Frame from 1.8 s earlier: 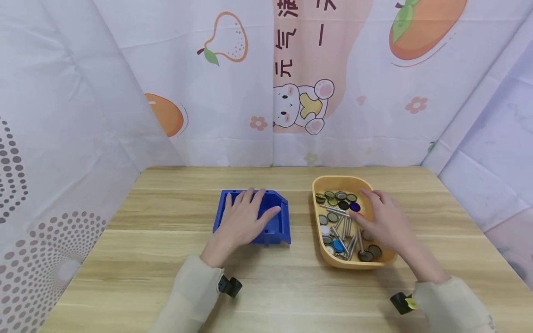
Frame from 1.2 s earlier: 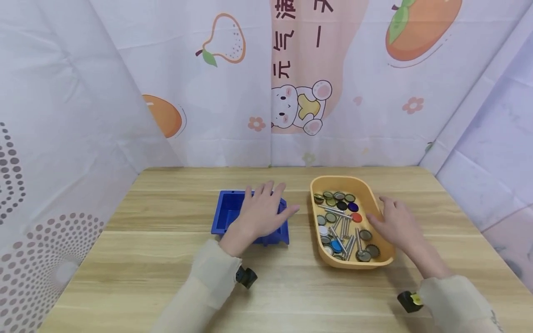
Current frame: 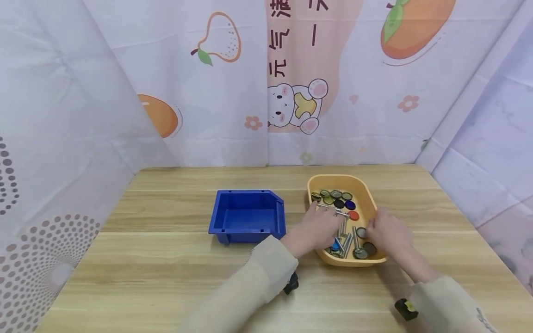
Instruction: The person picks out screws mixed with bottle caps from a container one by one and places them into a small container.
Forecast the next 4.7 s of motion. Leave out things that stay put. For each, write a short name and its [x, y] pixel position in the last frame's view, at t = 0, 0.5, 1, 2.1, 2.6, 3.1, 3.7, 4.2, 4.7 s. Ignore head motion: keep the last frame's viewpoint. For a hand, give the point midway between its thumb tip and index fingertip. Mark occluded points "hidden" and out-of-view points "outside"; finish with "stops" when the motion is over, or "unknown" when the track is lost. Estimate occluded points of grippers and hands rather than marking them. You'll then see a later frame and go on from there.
long silver screw: [339, 244] [344, 245] [344, 243] [350, 230] [347, 214] [328, 198] [289, 189] [263, 188] [261, 199]
left hand: [345, 230] [343, 241] [343, 239] [346, 232] [346, 221] [330, 206] [292, 196] [266, 198] [263, 207]

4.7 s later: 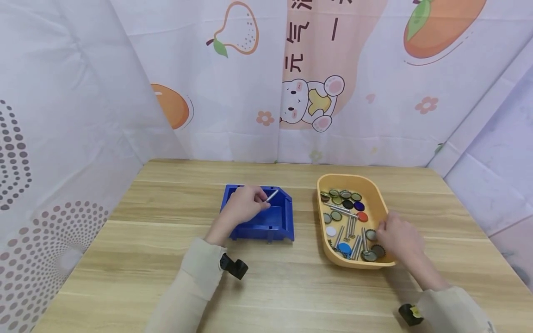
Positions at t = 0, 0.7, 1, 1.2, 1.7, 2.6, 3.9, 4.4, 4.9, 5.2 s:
long silver screw: [272, 196] [281, 218] stops
long silver screw: [339, 237] [339, 237] [339, 237] [339, 237] [339, 237] hidden hidden [356, 224] [355, 213] [350, 207]
left hand: [273, 204] [290, 199] [309, 200] [324, 207] [346, 218] [354, 243] [354, 247] [357, 231] [359, 222] [356, 214]

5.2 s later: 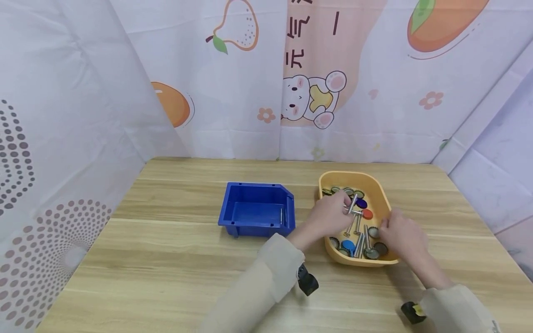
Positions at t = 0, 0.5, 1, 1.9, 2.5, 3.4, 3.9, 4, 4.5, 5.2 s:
long silver screw: [352, 204] [326, 187] [287, 184] [279, 214] stops
left hand: [358, 212] [333, 196] [293, 192] [274, 204] [298, 195] [356, 219] [365, 241] [363, 244] [363, 250] [363, 251]

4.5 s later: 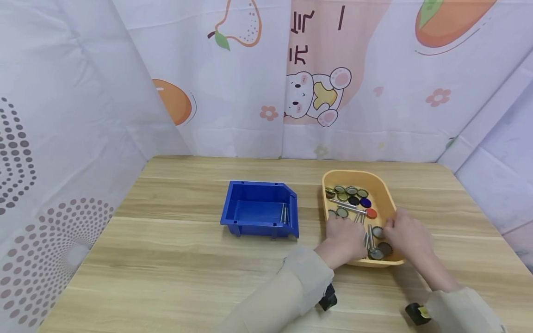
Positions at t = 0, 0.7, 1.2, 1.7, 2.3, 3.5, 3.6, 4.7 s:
long silver screw: hidden [367, 240] [368, 237] [371, 225] [373, 216] [331, 180] [327, 178] [276, 193]
left hand: [367, 250] [367, 252] [365, 252] [368, 238] [378, 228] [338, 190] [333, 189] [276, 202]

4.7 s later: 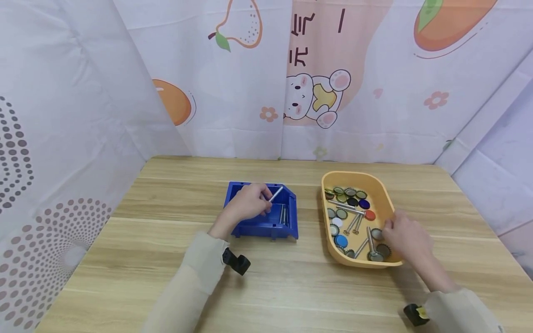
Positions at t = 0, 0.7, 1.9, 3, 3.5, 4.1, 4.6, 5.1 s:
long silver screw: [276, 194] [278, 215] stops
long silver screw: [361, 249] [361, 249] [361, 249] [363, 242] [364, 241] [366, 240] [371, 229] [370, 220]
left hand: [276, 203] [284, 196] [359, 226] [361, 254] [363, 254] [360, 252] [364, 244] [372, 232]

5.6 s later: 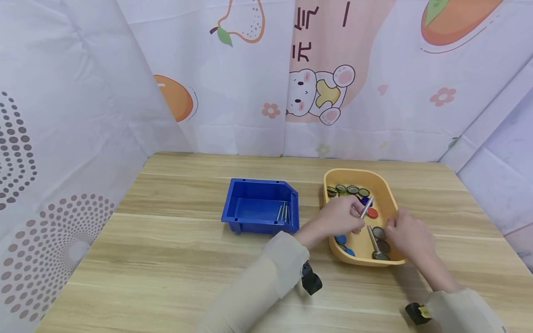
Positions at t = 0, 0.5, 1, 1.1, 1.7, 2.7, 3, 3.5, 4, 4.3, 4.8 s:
long silver screw: [366, 209] [345, 190] [305, 178] [294, 179] [279, 196] [267, 209] stops
left hand: [371, 221] [350, 202] [310, 190] [299, 191] [277, 203] [350, 211] [371, 230] [384, 249] [389, 251] [382, 248] [370, 246]

